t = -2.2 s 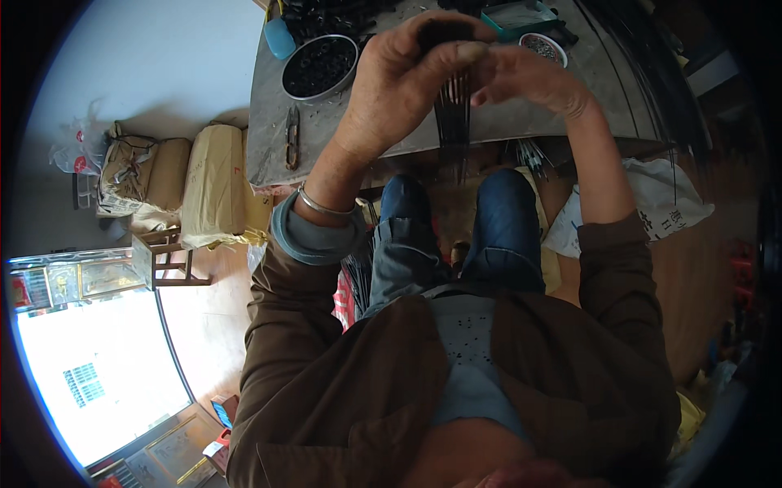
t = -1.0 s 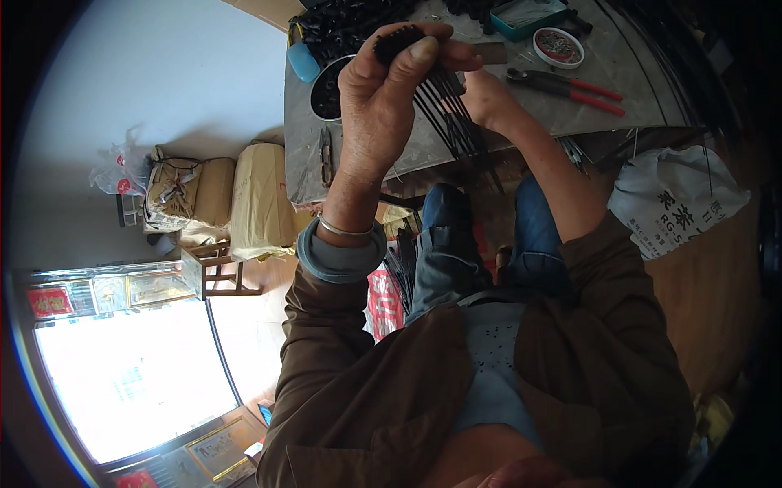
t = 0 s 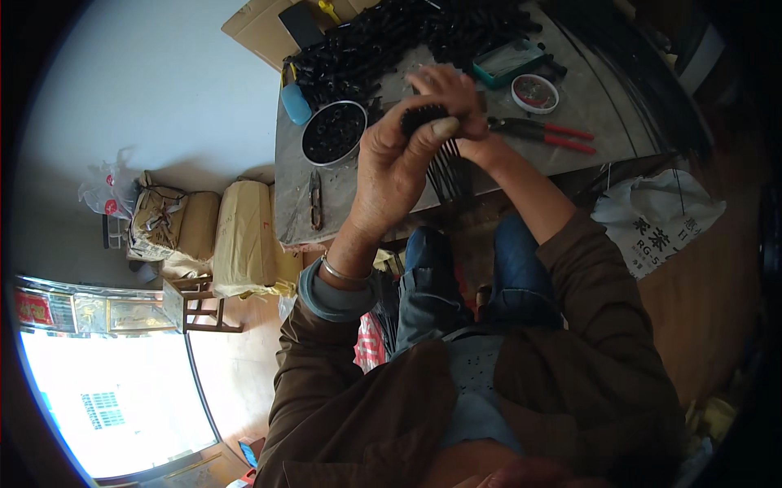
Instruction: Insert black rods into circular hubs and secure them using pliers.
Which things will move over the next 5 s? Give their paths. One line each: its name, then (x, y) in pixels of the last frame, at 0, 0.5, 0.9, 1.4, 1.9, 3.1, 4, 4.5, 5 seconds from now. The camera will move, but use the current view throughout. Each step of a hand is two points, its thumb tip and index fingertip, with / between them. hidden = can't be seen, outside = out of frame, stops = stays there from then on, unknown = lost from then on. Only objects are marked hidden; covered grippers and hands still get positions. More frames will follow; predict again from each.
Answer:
bundle of black rods: (444, 161) (452, 164) (449, 163) (449, 158) (458, 161) (460, 164) (471, 142) (476, 127) (496, 145)
flat bundle of black rods: (442, 126) (429, 86) (429, 86) (429, 86) (429, 86) (429, 86) (439, 113) (427, 117) (444, 122)
thin metal wire: hidden hidden hidden (485, 99) (487, 102) (477, 102) (445, 98) hidden hidden
left hand: (445, 121)/(453, 109) (469, 137)/(477, 125) (469, 131)/(479, 116) (463, 106)/(474, 99) (477, 112)/(487, 105) (487, 159)/(484, 106) (490, 197)/(478, 138) (481, 193)/(453, 132) (487, 215)/(464, 149)
right hand: (417, 118)/(412, 74) (488, 52)/(490, 51) (496, 47)/(497, 48) (498, 92)/(489, 82) (496, 94)/(485, 85) (476, 121)/(486, 99) (430, 91)/(440, 84) (453, 65)/(426, 38) (429, 84)/(433, 81)

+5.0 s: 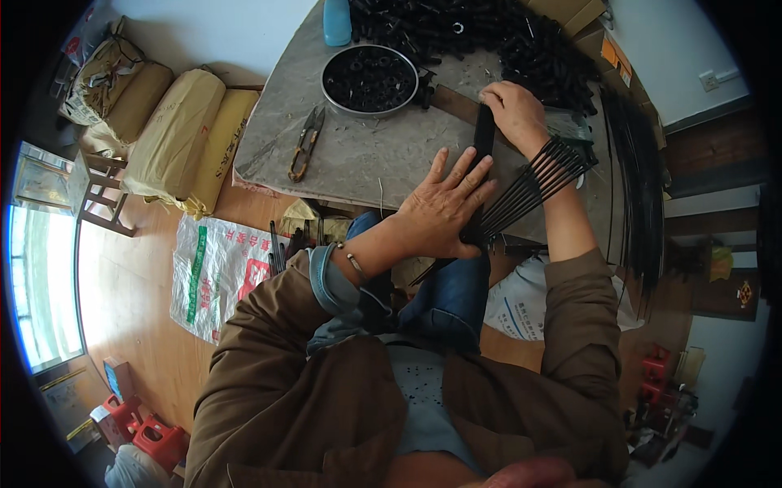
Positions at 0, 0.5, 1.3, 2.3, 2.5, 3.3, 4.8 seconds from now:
bundle of black rods: (523, 195) (532, 192) (537, 194) (540, 195) (540, 195) hidden (536, 191)
thin metal wire: hidden hidden hidden (516, 124) (515, 123) (518, 113) (543, 121)
right hand: (487, 95)/(489, 93) (564, 129)/(565, 126) (543, 114)/(538, 104) (527, 126)/(521, 117) (524, 124)/(520, 115) (518, 110)/(517, 105) (524, 116)/(523, 112)

